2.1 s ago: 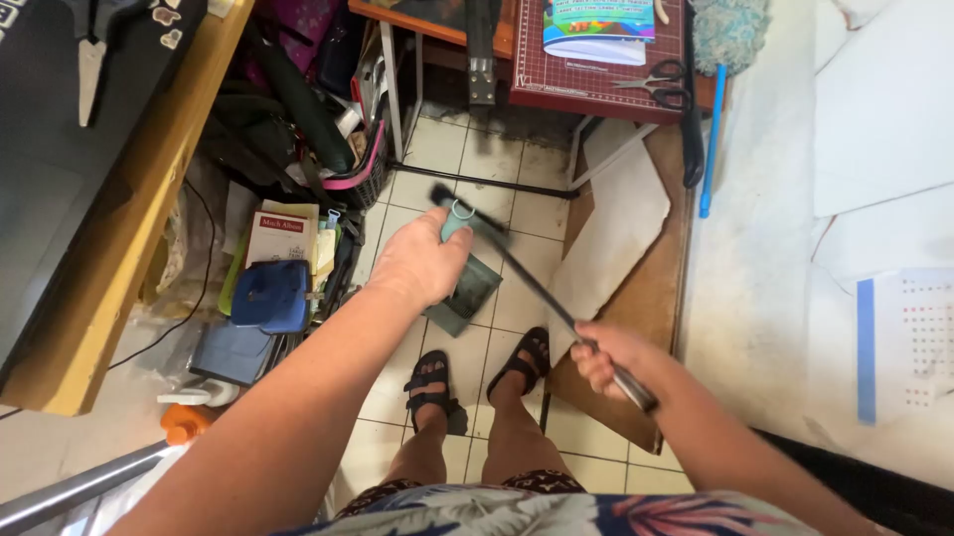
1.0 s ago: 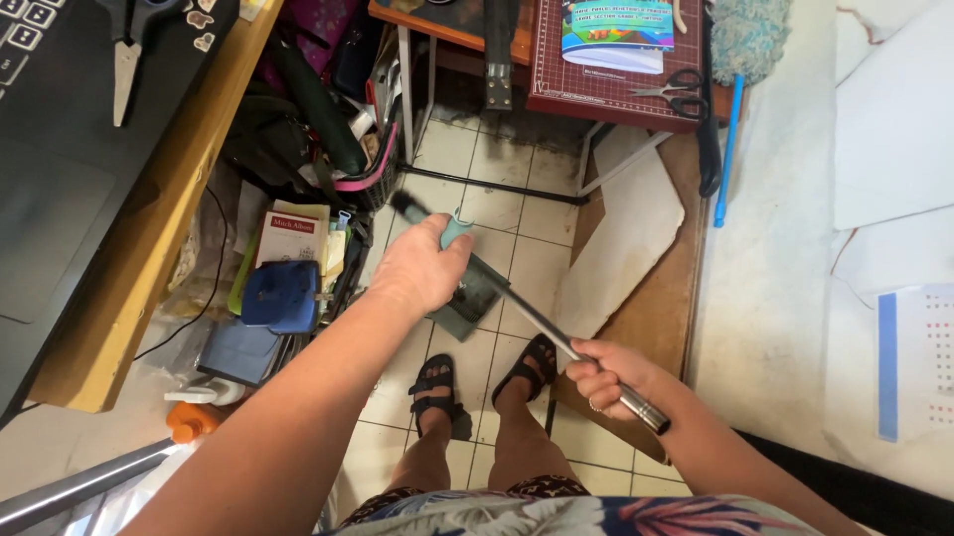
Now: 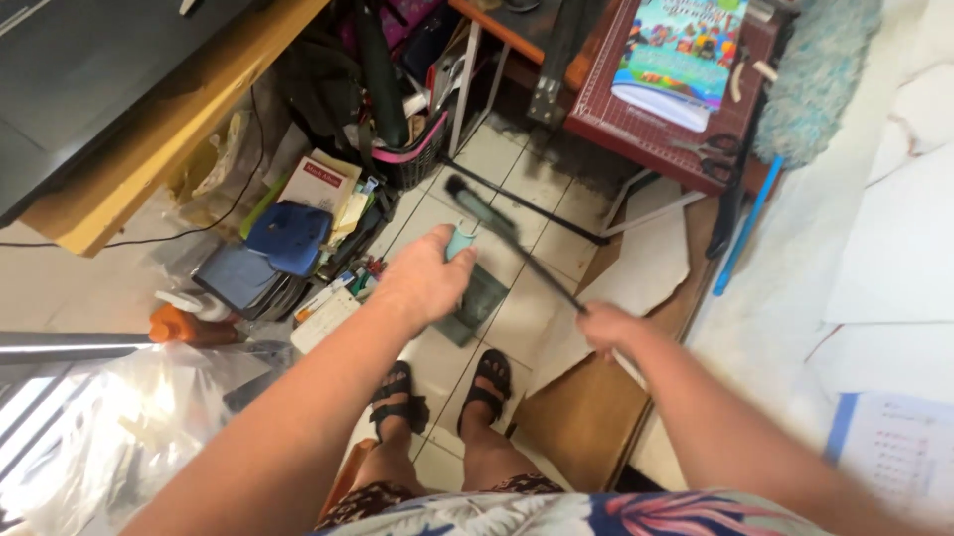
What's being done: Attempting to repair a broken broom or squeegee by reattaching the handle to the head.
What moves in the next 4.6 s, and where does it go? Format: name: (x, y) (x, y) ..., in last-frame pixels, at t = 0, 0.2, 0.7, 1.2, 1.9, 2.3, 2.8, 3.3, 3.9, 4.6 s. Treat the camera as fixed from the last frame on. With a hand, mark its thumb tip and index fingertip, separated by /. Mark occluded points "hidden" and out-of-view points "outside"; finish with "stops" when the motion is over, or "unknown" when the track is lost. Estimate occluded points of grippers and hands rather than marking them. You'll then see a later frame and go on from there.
green broom with dark metal handle: (537, 266) (523, 252) (509, 255) (508, 263) (492, 238) (440, 232) (512, 234) (495, 201) (580, 260) (510, 230)
green long-handled dustpan: (474, 299) (477, 299) (473, 278) (459, 261) (459, 257) (453, 252) (446, 256) (441, 240) (466, 248) (467, 253)
left hand: (473, 251)/(446, 227) (478, 256)/(448, 236) (470, 257)/(438, 236) (472, 263)/(451, 258) (476, 259)/(454, 245) (476, 257)/(453, 241) (473, 263)/(448, 242) (481, 256)/(455, 233) (475, 251)/(448, 232) (476, 254)/(447, 232)
right hand: (574, 316)/(578, 325) (562, 288)/(569, 299) (563, 298)/(565, 305) (570, 315)/(572, 311) (558, 285)/(546, 268) (524, 286)/(506, 271) (580, 285)/(563, 262) (543, 242)/(534, 224) (602, 308)/(600, 296) (553, 267)/(549, 258)

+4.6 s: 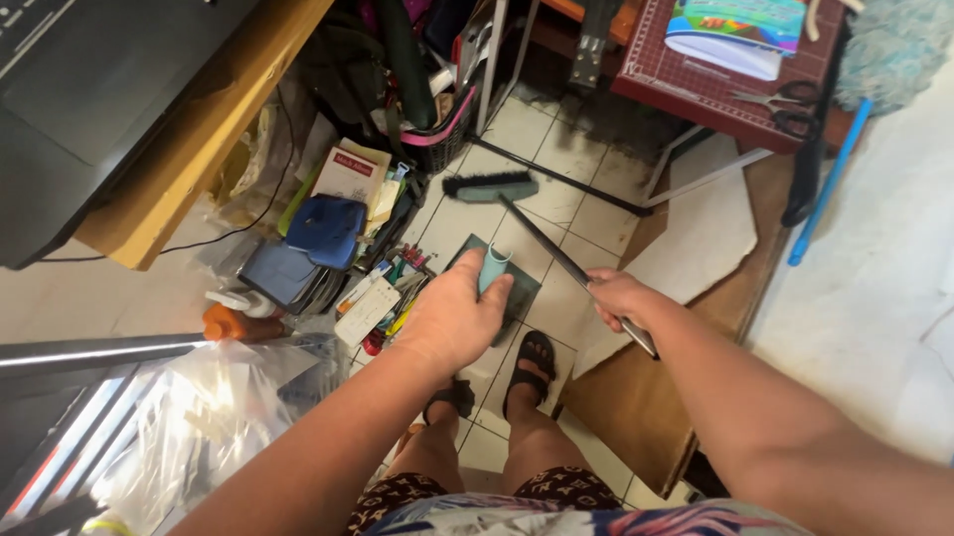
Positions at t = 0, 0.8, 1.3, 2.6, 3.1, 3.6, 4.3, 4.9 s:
green broom with dark metal handle: (546, 243) (556, 249) (531, 238) (543, 233) (546, 236) (559, 244) (590, 272) (612, 254)
green long-handled dustpan: (498, 277) (501, 287) (498, 277) (500, 275) (501, 274) (504, 279) (511, 277) (516, 291)
left hand: (507, 280)/(478, 252) (498, 268)/(471, 243) (501, 268)/(471, 240) (502, 273)/(471, 244) (501, 271)/(474, 240) (501, 264)/(472, 233) (510, 265)/(482, 234) (510, 262)/(483, 235)
right hand: (590, 285)/(585, 274) (587, 296)/(580, 286) (575, 287)/(571, 276) (582, 273)/(579, 261) (585, 282)/(582, 271) (596, 293)/(588, 282) (615, 325)/(616, 313) (647, 291)/(635, 290)

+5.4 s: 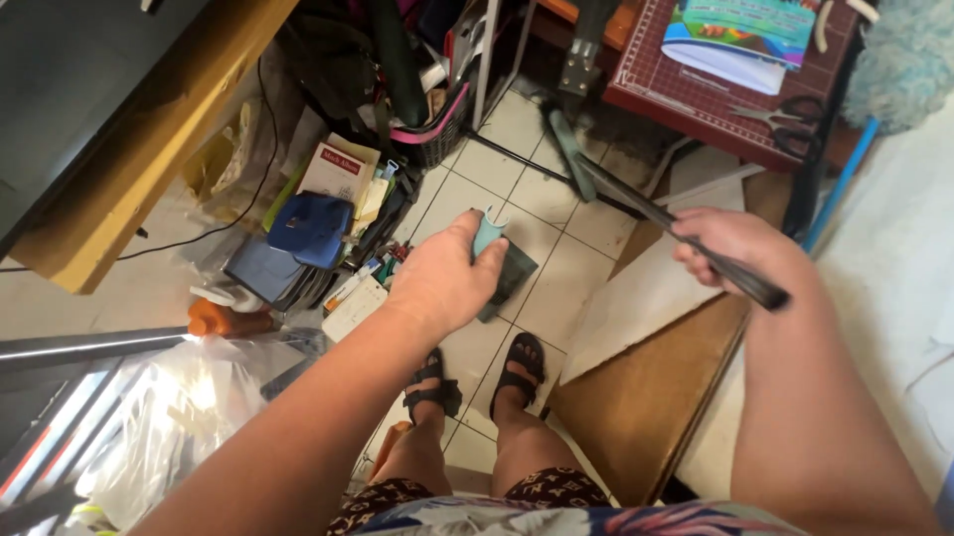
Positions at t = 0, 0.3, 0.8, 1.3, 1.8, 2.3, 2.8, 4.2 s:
green broom with dark metal handle: (629, 195) (632, 166) (609, 177) (649, 133) (635, 164) (594, 168) (633, 140) (617, 135)
green long-handled dustpan: (505, 268) (501, 260) (482, 213) (483, 172) (501, 159) (502, 156) (486, 164) (485, 182)
left hand: (499, 243)/(472, 215) (500, 241)/(476, 213) (495, 219)/(472, 210) (491, 180)/(473, 180) (509, 173)/(486, 167) (511, 170)/(489, 167) (494, 175)/(471, 172) (495, 183)/(470, 158)
right hand: (676, 226)/(671, 218) (655, 201)/(651, 203) (646, 219)/(640, 215) (659, 165)/(650, 175) (647, 171)/(638, 192) (598, 184)/(594, 175) (680, 215)/(690, 192) (626, 187)/(630, 155)

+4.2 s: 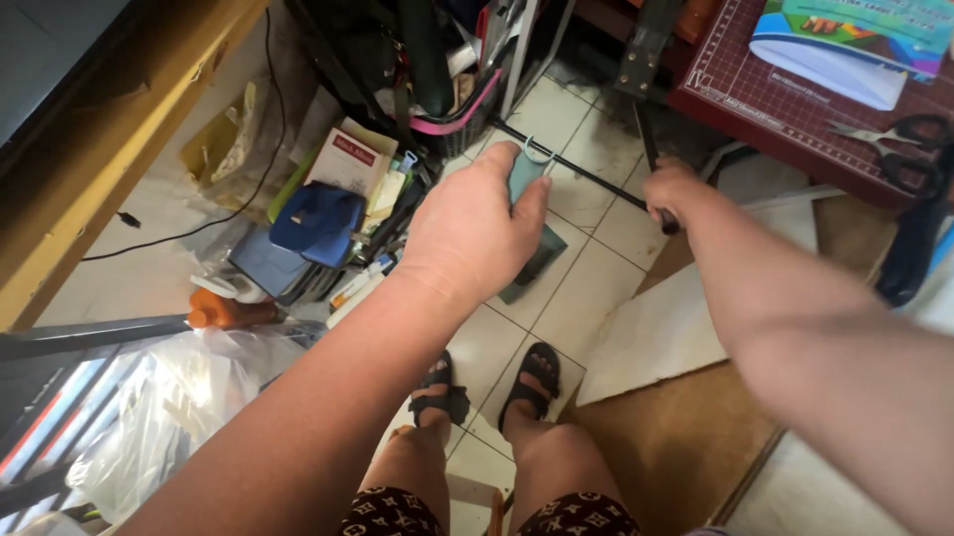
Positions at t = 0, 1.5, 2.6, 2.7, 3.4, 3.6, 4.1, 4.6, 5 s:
green broom with dark metal handle: (647, 134) (638, 134) (569, 35) (572, 41) (592, 75) (585, 77) (635, 207) (617, 269) (635, 188)
green long-handled dustpan: (528, 182) (502, 156) (388, 178) (385, 174) (396, 179) (399, 182) (518, 106) (526, 104) (530, 114)
left hand: (542, 184)/(510, 154) (517, 156)/(490, 135) (513, 137)/(492, 134) (513, 136)/(491, 139) (529, 130)/(504, 127) (539, 125)/(511, 127) (528, 117)/(504, 122) (533, 123)/(507, 124) (538, 128)/(512, 119)
right hand: (654, 191)/(658, 156) (621, 184)/(613, 183) (567, 122)/(567, 134) (572, 129)/(575, 142) (607, 178)/(613, 171) (601, 204)/(613, 203) (613, 173)/(629, 151) (601, 222)/(614, 195) (645, 228)/(639, 210)

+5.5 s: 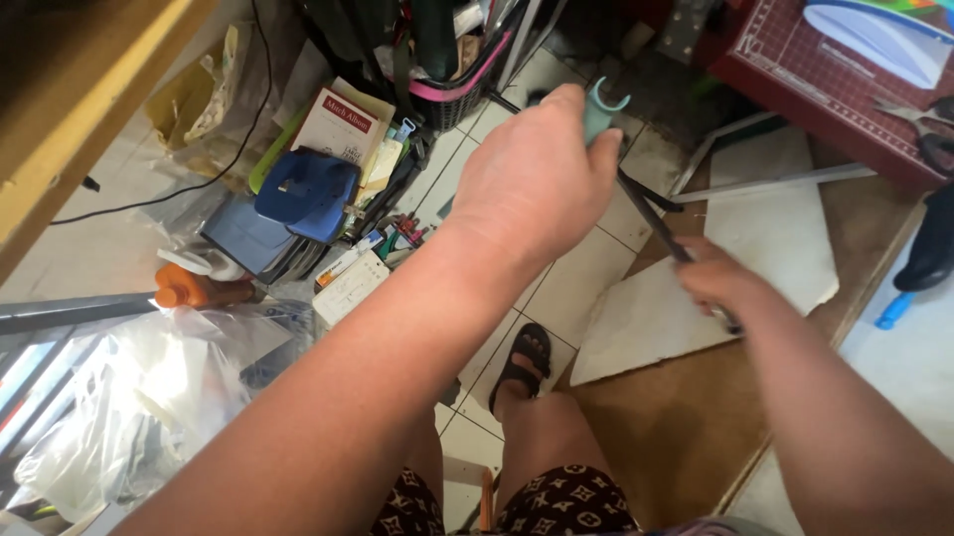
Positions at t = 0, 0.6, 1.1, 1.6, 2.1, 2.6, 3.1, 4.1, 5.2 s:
green broom with dark metal handle: (644, 208) (630, 164) (628, 155) (598, 108) (657, 151) (655, 233) (663, 282) (569, 267) (601, 308)
green long-handled dustpan: (596, 119) (582, 151) (577, 159) (575, 168) (574, 173) (565, 282) (570, 292) (548, 260) (558, 297)
left hand: (609, 134)/(570, 123) (601, 159)/(565, 143) (594, 168)/(557, 158) (592, 178)/(555, 166) (589, 183)/(552, 167) (585, 203)/(547, 173) (588, 208)/(548, 192) (561, 180)/(521, 150) (566, 206)/(523, 174)
right hand: (675, 268)/(677, 241) (688, 229)/(679, 195) (672, 220)/(669, 192) (641, 179)/(630, 145) (698, 220)/(696, 187) (681, 297)/(681, 267) (678, 357)/(682, 328) (535, 332)/(551, 305) (629, 374)/(621, 339)

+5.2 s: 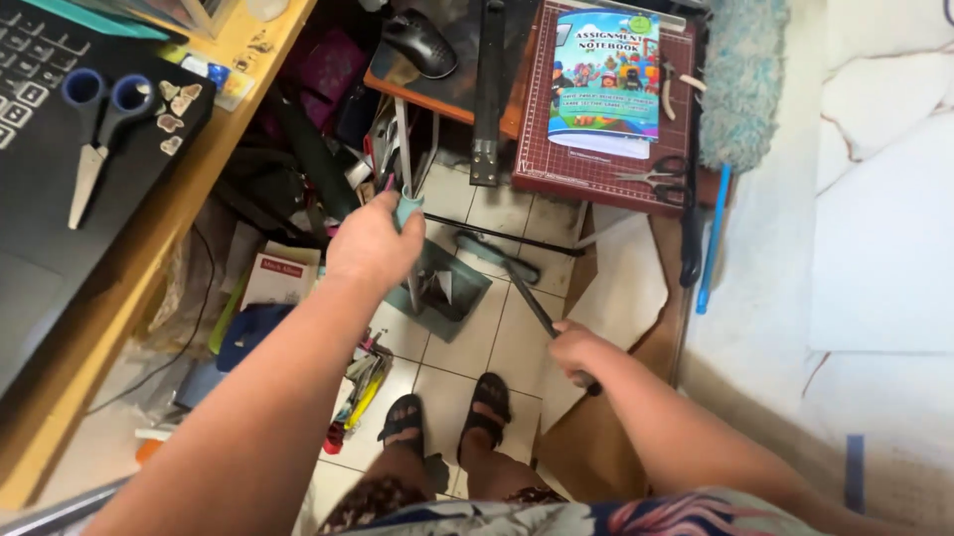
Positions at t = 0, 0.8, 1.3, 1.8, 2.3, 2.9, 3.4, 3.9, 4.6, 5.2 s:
green broom with dark metal handle: (534, 302) (538, 291) (540, 283) (513, 293) (541, 294) (519, 260) (547, 278) (539, 294) (544, 298) (505, 258)
green long-handled dustpan: (437, 287) (472, 288) (473, 276) (474, 288) (458, 281) (466, 293) (462, 288) (457, 288) (456, 290) (460, 282)
left hand: (419, 215)/(392, 197) (463, 228)/(439, 213) (472, 211)/(445, 196) (471, 211)/(447, 203) (444, 219)/(418, 202) (458, 221)/(429, 202) (450, 223)/(418, 204) (446, 225)/(415, 208) stops
right hand: (564, 356)/(559, 327) (570, 369)/(576, 366) (558, 346)/(561, 308) (547, 351)/(537, 312) (585, 356)/(578, 321) (546, 304)/(543, 279) (593, 324)/(582, 300) (585, 341)/(576, 317) (582, 345)/(577, 323) (506, 300)/(513, 290)

